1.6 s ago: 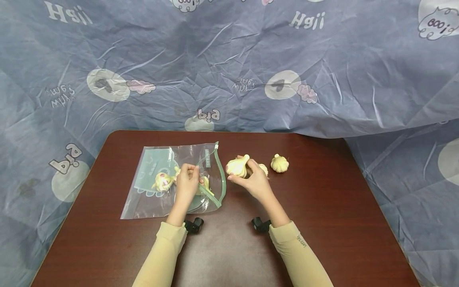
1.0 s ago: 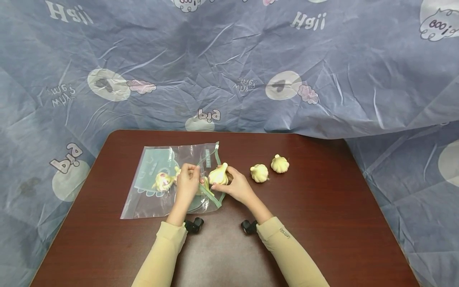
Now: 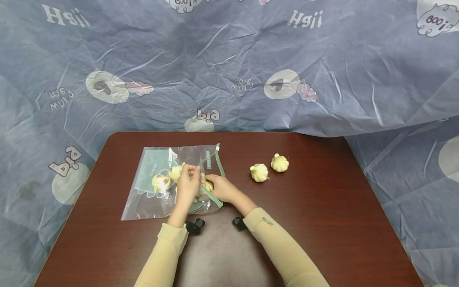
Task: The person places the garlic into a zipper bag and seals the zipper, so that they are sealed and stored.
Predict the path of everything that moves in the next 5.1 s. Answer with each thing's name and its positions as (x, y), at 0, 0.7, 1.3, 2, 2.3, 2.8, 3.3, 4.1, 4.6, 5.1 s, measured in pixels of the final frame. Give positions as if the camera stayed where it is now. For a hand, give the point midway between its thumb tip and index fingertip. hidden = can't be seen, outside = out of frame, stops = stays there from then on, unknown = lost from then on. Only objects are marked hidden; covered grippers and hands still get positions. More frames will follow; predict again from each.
white garlic bulb: (280, 163) (280, 163) (280, 163) (280, 163) (280, 163) (280, 163) (279, 162) (284, 160) (266, 157) (242, 164)
right hand: (206, 189) (213, 180) (248, 168) (292, 160) (293, 161) (288, 160) (282, 160) (286, 158) (268, 155) (243, 163)

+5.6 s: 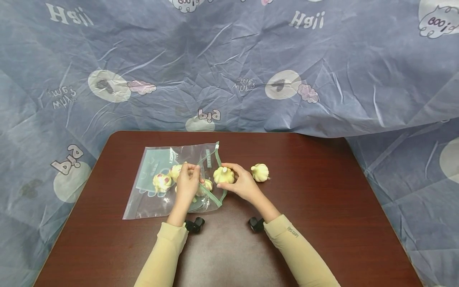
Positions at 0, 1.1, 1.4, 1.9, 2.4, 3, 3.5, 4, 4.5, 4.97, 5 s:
white garlic bulb: (224, 175) (211, 183) stops
right hand: (225, 175) (211, 183) (207, 186) (212, 181) (235, 167) (268, 158) (268, 167) (263, 171) (261, 170) (257, 167) (256, 167)

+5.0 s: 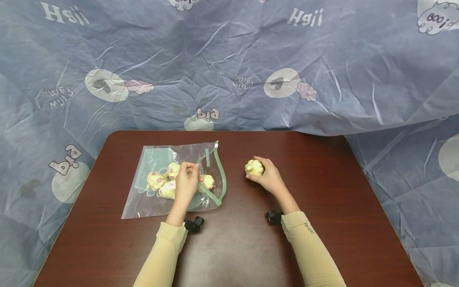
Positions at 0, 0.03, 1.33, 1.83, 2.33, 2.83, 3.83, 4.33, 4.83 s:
white garlic bulb: (254, 167) (253, 167) (223, 180) (218, 182) (212, 182) (209, 182) (207, 184) (207, 184) (203, 181)
white garlic bulb: (169, 190) (169, 190) (169, 190) (169, 190) (169, 190) (169, 190) (169, 190) (169, 190) (163, 198)
right hand: (256, 166) (255, 166) (224, 180) (219, 182) (214, 181) (209, 181) (233, 170) (230, 179) (228, 175)

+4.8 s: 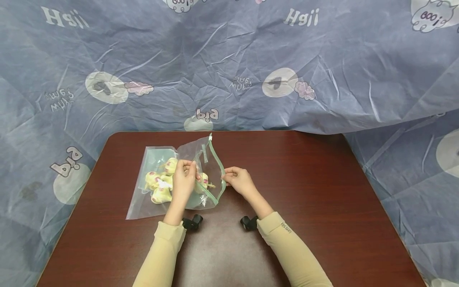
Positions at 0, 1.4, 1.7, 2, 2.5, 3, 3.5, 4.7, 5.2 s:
clear zipper bag with green seal: (174, 180) (188, 180) (190, 182) (190, 182) (188, 183) (188, 185) (189, 186) stops
white garlic bulb: (169, 181) (184, 183) (185, 182) (185, 182) (182, 182) (181, 183) hidden hidden hidden
white garlic bulb: (203, 181) (197, 191) (198, 191) (198, 191) (201, 193) (202, 198) (204, 202) stops
white garlic bulb: (153, 180) (165, 179) (166, 178) (166, 178) (166, 177) (168, 180) (169, 183) stops
white garlic bulb: (171, 166) (184, 166) (185, 166) (186, 166) (186, 166) (188, 168) stops
white garlic bulb: (161, 195) (171, 195) (171, 195) (172, 195) (171, 193) (171, 195) (173, 197) stops
left hand: (199, 163) (231, 174) (235, 181) (237, 185) (227, 157) (237, 148) (240, 151) (243, 153) (245, 154)
right hand: (227, 175) (235, 182) (238, 179) (238, 176) (236, 179) (236, 185) (241, 187) (244, 158) (246, 170)

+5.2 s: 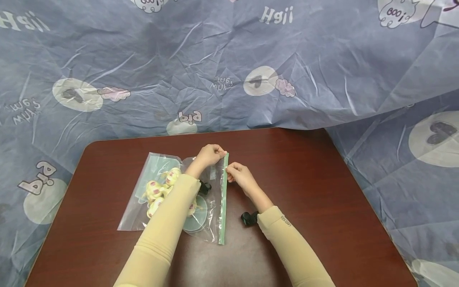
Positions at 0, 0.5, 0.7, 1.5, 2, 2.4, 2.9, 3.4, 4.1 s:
clear zipper bag with green seal: (176, 193) (175, 192) (175, 192) (175, 192) (176, 191) (178, 190) (189, 187) (199, 184) (204, 182)
white garlic bulb: hidden hidden hidden hidden hidden hidden (183, 190) (189, 187) (197, 184)
white garlic bulb: hidden hidden hidden hidden hidden hidden (196, 178) (203, 174) (210, 171)
white garlic bulb: (191, 207) (190, 206) (190, 206) (191, 205) (190, 206) (190, 206) (196, 198) (206, 194) (212, 191)
white garlic bulb: (153, 190) (153, 188) (153, 188) (153, 188) (153, 188) (154, 188) (157, 186) (169, 187) (178, 183)
white garlic bulb: (173, 175) (172, 174) (173, 174) (173, 174) (174, 174) (174, 174) (180, 172) (185, 170) (192, 168)
white garlic bulb: (154, 208) (153, 207) (153, 207) (153, 206) (153, 207) (155, 206) (168, 205) (179, 203) (186, 200)
left hand: (230, 154) (229, 153) (229, 153) (230, 154) (230, 153) (224, 149) (199, 157) (163, 170) (163, 183)
right hand: (232, 171) (230, 204) (230, 213) (227, 236) (227, 196) (230, 193) (238, 184) (245, 177) (252, 174)

